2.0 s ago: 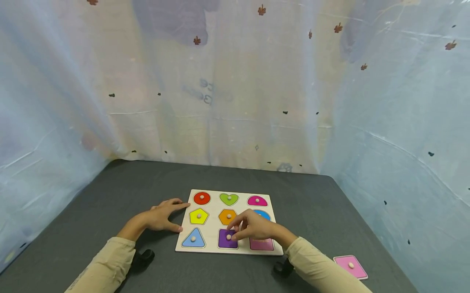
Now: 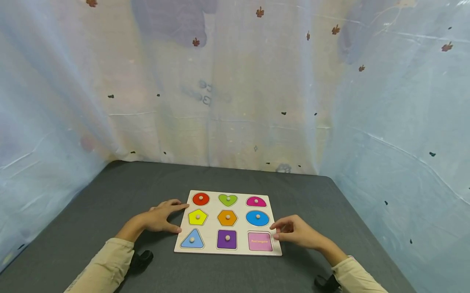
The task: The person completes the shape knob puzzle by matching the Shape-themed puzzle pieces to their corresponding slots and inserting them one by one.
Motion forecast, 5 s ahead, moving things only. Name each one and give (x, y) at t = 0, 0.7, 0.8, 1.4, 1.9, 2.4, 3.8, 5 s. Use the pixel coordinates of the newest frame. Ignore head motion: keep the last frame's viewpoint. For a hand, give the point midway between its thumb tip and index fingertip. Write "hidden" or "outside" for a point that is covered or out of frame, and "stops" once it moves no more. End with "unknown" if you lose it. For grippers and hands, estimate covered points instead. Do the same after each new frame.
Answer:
pink rectangle puzzle piece with knob: (348, 268) (348, 268) (348, 268) (348, 268) (348, 268) (348, 268) (346, 262) (331, 252)
right hand: (269, 235) (290, 236) (293, 236) (308, 240) (321, 245) (337, 253) (344, 261) (327, 249)

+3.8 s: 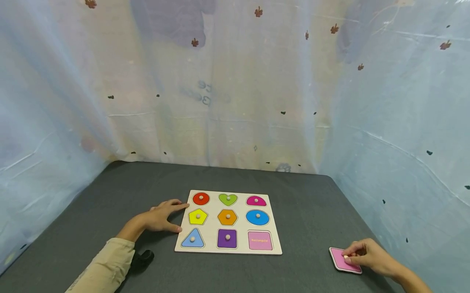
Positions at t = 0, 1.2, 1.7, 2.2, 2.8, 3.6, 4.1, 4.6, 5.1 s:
pink rectangle puzzle piece with knob: (345, 260) (331, 250) (322, 243) (309, 238) (294, 233) (278, 231) (271, 233) (264, 235) (261, 237)
right hand: (344, 260) (327, 248) (318, 241) (305, 236) (290, 231) (275, 230) (267, 233) (260, 236) (257, 238)

